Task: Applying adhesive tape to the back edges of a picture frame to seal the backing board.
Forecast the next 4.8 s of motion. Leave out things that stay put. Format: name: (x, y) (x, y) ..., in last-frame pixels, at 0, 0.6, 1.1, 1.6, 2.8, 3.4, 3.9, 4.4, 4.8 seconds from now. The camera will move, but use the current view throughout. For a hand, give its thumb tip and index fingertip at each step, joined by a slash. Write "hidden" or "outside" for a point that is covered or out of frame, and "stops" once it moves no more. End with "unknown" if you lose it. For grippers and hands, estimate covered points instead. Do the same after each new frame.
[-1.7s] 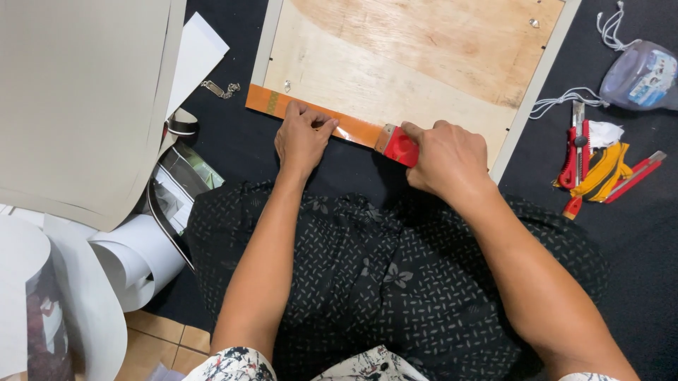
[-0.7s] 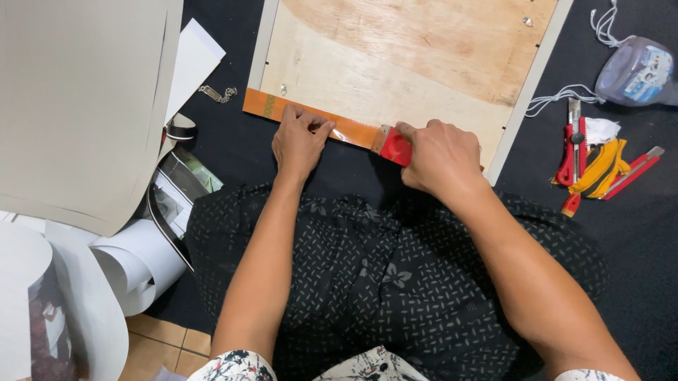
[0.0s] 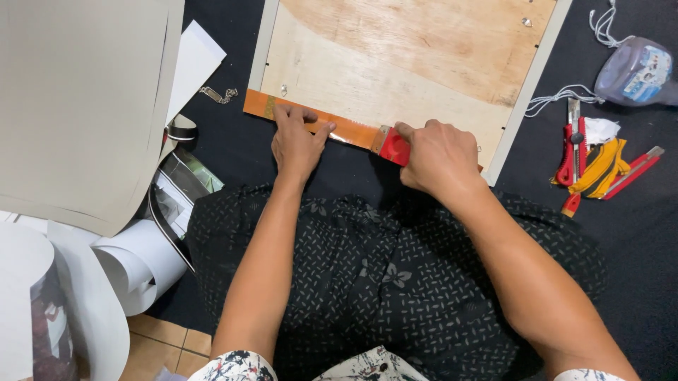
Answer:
red tape dispenser with brown tape roll: (402, 150) (403, 149) (402, 148) (429, 149) (376, 135) (431, 155) (519, 186) (513, 183) (509, 182)
left hand: (332, 124)/(316, 123) (363, 166)/(338, 115) (378, 177)/(344, 116) (389, 189)/(379, 127) (368, 182)/(356, 115) (368, 183)/(349, 114) stops
right hand: (411, 169)/(404, 137) (413, 167)/(404, 133) (418, 167)/(405, 134) (464, 110)/(488, 91) (387, 150)/(378, 122) (440, 181)/(423, 138) (537, 208)/(514, 173) (525, 205)/(501, 172) (521, 207)/(499, 174)

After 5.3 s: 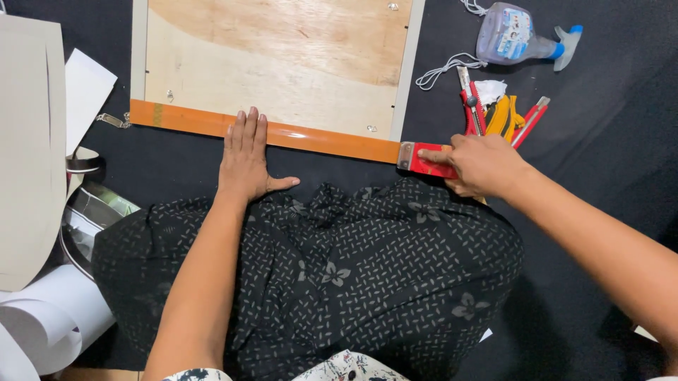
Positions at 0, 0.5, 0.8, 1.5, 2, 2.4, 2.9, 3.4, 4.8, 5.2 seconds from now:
red tape dispenser with brown tape roll: (440, 163) (437, 162) (434, 162) (432, 159) (433, 159) (421, 157) (472, 152) (458, 150) (463, 91) (429, 105)
left hand: (299, 184)/(265, 116) (298, 185)/(264, 117) (298, 183)/(264, 116) (408, 186)/(402, 144) (409, 188)/(406, 146) (408, 188)/(405, 145) (409, 190)/(401, 146) (410, 189)/(401, 148) (395, 144)/(367, 112) (405, 141)/(370, 107)
right hand: (448, 186)/(423, 157) (445, 185)/(421, 156) (443, 183)/(421, 155) (443, 180)/(422, 155) (441, 181)/(421, 155) (430, 174)/(432, 160) (417, 166)/(419, 159) (406, 168)/(404, 151) (454, 95)/(470, 55) (408, 123)/(453, 78)

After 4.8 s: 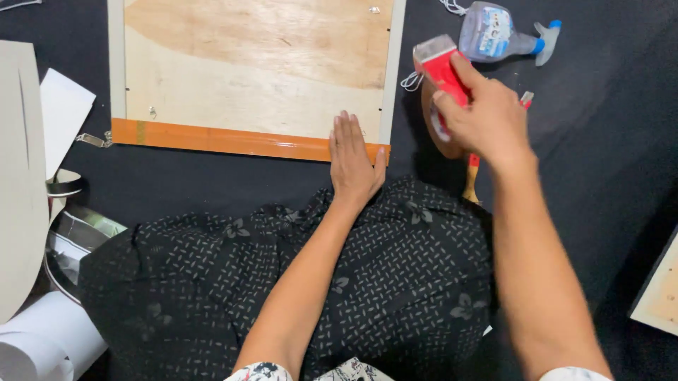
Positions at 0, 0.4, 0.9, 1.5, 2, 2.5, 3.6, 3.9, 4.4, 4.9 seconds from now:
red tape dispenser with brown tape roll: (447, 93) (417, 109) (436, 131) stops
left hand: (383, 148)/(353, 117) (393, 144)/(356, 112) (360, 192)/(336, 140) (190, 142)/(148, 122) (148, 135)/(98, 120) (151, 138)/(100, 116) (261, 194)/(221, 129) (263, 195)/(221, 129) (269, 201)/(252, 138) (234, 162)/(203, 129)
right hand: (438, 99)/(451, 58) (395, 128)/(436, 80) (370, 137)/(375, 108) (324, 167)/(356, 139) (318, 175)/(356, 139) (317, 180)/(356, 138) (354, 185)/(390, 159) (357, 186)/(387, 167) (280, 192)/(279, 141) (344, 195)/(373, 150)

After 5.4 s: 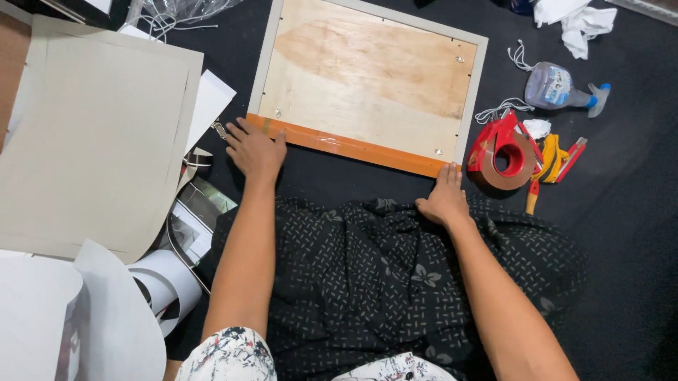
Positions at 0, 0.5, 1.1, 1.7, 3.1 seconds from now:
picture frame with plywood backing: (370, 85) (370, 85) (370, 85) (367, 84) (378, 13)
left hand: (282, 136)/(238, 121) (295, 136)/(252, 115) (359, 190)/(340, 137) (287, 111)/(231, 115) (286, 61)/(269, 43)
right hand: (418, 203)/(446, 168) (414, 200)/(446, 164) (419, 208)/(440, 165) (425, 159)/(438, 152) unknown

